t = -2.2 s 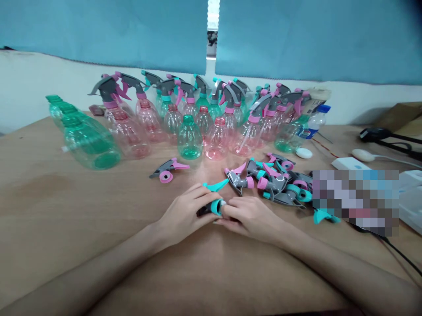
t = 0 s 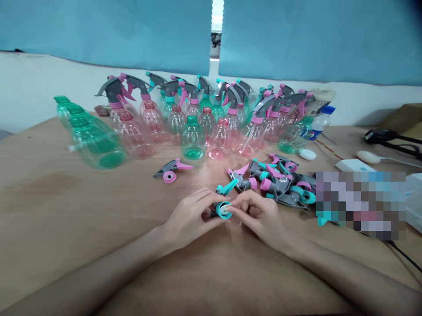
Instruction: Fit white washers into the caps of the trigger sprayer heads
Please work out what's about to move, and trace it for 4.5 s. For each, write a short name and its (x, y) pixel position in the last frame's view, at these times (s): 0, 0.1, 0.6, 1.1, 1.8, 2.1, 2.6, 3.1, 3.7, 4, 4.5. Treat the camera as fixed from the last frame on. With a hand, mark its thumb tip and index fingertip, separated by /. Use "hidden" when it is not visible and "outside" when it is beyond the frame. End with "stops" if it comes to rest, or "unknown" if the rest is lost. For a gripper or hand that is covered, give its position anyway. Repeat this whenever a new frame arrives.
teal and grey trigger sprayer head: (222, 203) (223, 204) (222, 203) (222, 203) (221, 204) (222, 205) (218, 197) (221, 202) (249, 176) (262, 171) (253, 175)
white washer: (225, 209) (225, 210) (225, 211) (225, 210) (224, 207) (223, 206) (222, 204) (235, 194) (251, 181) (262, 175) (253, 177)
left hand: (227, 217)/(228, 207) (227, 217)/(229, 206) (228, 217)/(229, 204) (226, 217)/(228, 205) (227, 219)/(229, 209) (228, 217)/(230, 208) (225, 213)/(225, 198) (232, 217)/(232, 201) (249, 187)/(256, 175) (261, 182)/(265, 170) (250, 185)/(259, 174)
right hand: (230, 209)/(233, 209) (230, 209)/(230, 208) (232, 208)/(228, 209) (232, 216)/(229, 210) (232, 216)/(230, 214) (231, 215)/(228, 213) (231, 210)/(226, 208) (231, 210)/(226, 208) (241, 223)/(242, 208) (241, 222)/(238, 210) (244, 199)/(244, 192)

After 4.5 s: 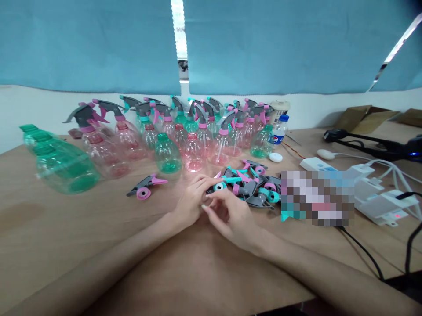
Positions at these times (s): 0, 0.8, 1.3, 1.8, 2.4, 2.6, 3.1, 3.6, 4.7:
teal and grey trigger sprayer head: (220, 185) (214, 188) (197, 198) (210, 190) hidden hidden hidden hidden hidden
pink and grey trigger sprayer head: (144, 185) (144, 185) (144, 185) (151, 197) (192, 206) (196, 206) (195, 202) (198, 200) (202, 206)
white washer: (143, 193) hidden hidden hidden (195, 211) (200, 210) (198, 205) (200, 204) (203, 211)
left hand: (218, 194)/(225, 183) (215, 196)/(221, 182) (160, 205)/(169, 194) (151, 210)/(160, 199) (197, 220)/(199, 207) (202, 215)/(203, 199) (200, 211)/(202, 199) (203, 212)/(206, 197) (202, 218)/(211, 206)
right hand: (209, 209)/(209, 202) (212, 199)/(215, 191) (207, 214)/(206, 209) (203, 213)/(207, 209) (208, 211)/(207, 214) (207, 215)/(203, 212) (203, 222)/(198, 204) (204, 221)/(201, 203) (204, 224)/(202, 215)

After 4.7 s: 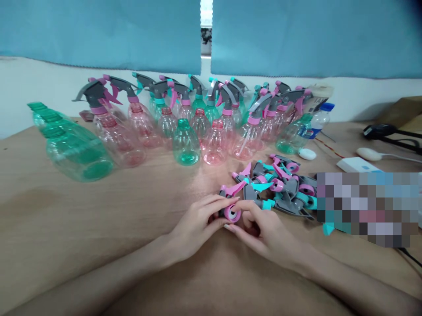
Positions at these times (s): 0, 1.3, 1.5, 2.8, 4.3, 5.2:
pink and grey trigger sprayer head: (230, 206) (216, 189) (217, 190) (228, 209) (227, 209) (230, 212)
left hand: (229, 219)/(240, 207) (220, 200)/(223, 190) (222, 201)/(223, 192) (237, 227)/(240, 208) (233, 224)/(237, 213) (234, 224)/(238, 215)
right hand: (233, 228)/(231, 217) (230, 216)/(227, 202) (232, 215)/(227, 214) (243, 214)/(239, 216) (239, 221)/(232, 203) (237, 224)/(240, 214)

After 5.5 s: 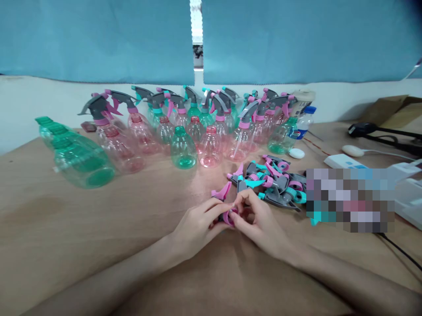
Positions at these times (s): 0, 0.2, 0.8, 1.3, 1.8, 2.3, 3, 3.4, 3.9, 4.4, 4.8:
pink and grey trigger sprayer head: (226, 211) (225, 210) (225, 208) (245, 177) (269, 174) hidden hidden hidden hidden hidden hidden
pink and grey trigger sprayer head: hidden hidden hidden hidden hidden hidden hidden hidden hidden (251, 178) (238, 178)
pile of trigger sprayer heads: (272, 183) (272, 183) (272, 183) (272, 183) (277, 185) (263, 183) (253, 187) (255, 191) (255, 193) (257, 193) (256, 197)
left hand: (233, 223)/(234, 210) (234, 225)/(234, 212) (230, 220)/(232, 211) (240, 193)/(246, 187) (273, 184)/(274, 173) (258, 194)/(259, 172) (237, 193)/(232, 183) (238, 193)/(232, 183) (242, 195)/(241, 177) (234, 200)/(240, 192) (212, 215)/(217, 206)
right hand: (233, 214)/(238, 212) (233, 212)/(235, 209) (232, 219)/(230, 206) (249, 194)/(253, 179) (321, 178)/(315, 173) (274, 202)/(274, 169) (262, 184)/(263, 162) (254, 176)/(252, 169) (266, 182)/(260, 173) (246, 198)/(248, 188) (239, 191)/(240, 181)

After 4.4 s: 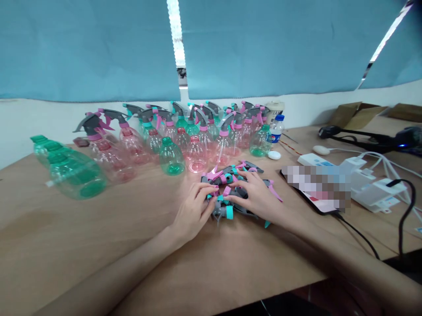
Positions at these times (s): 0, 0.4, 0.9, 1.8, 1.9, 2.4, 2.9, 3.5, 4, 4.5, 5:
pink and grey trigger sprayer head: (231, 180) (216, 179) (178, 196) (179, 205) (179, 206) (186, 207) (185, 208) (188, 209) stops
white washer: hidden (219, 182) (180, 196) (183, 207) (183, 208) (189, 209) (189, 211) (191, 213) stops
pile of trigger sprayer heads: (237, 192) (232, 194) (240, 193) (247, 193) (247, 193) (245, 194) stops
left hand: (214, 199)/(219, 192) (196, 213)/(199, 205) (185, 211)/(179, 194) (185, 212)/(190, 199) (186, 212)/(193, 199) (192, 214)/(193, 201) (195, 216)/(195, 204) (195, 219)/(198, 202) (198, 222)/(199, 205) (195, 221)/(190, 206) (194, 221)/(193, 211)
right hand: (227, 197)/(230, 189) (217, 191)/(218, 182) (175, 205)/(182, 197) (204, 204)/(204, 197) (207, 204)/(206, 198) (204, 205)/(201, 202) (191, 227)/(193, 213) (192, 227)/(193, 212) (193, 231)/(192, 219) (195, 229)/(192, 218) (196, 229)/(193, 214)

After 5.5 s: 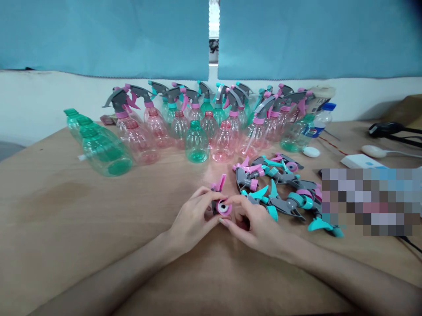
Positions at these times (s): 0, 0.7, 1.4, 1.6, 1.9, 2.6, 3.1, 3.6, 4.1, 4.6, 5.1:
pink and grey trigger sprayer head: (220, 202) (219, 199) (218, 201) (217, 201) (216, 200) (220, 208) (220, 208) (219, 210) (221, 211) (217, 203) (218, 205)
left hand: (224, 213)/(226, 202) (223, 210)/(226, 199) (226, 212)/(226, 200) (226, 212)/(226, 199) (223, 210)/(223, 199) (231, 220)/(228, 204) (230, 220)/(228, 205) (230, 223)/(226, 208) (230, 223)/(228, 210) (225, 213)/(219, 199) (229, 216)/(223, 202)
right hand: (227, 222)/(223, 208) (227, 217)/(233, 221) (228, 210)/(236, 217) (230, 206)/(236, 218) (234, 201)/(233, 212) (232, 208)/(243, 220) (233, 216)/(230, 214) (231, 218)/(229, 216) (229, 216)/(225, 212) (226, 222)/(222, 211) (224, 228)/(219, 209)

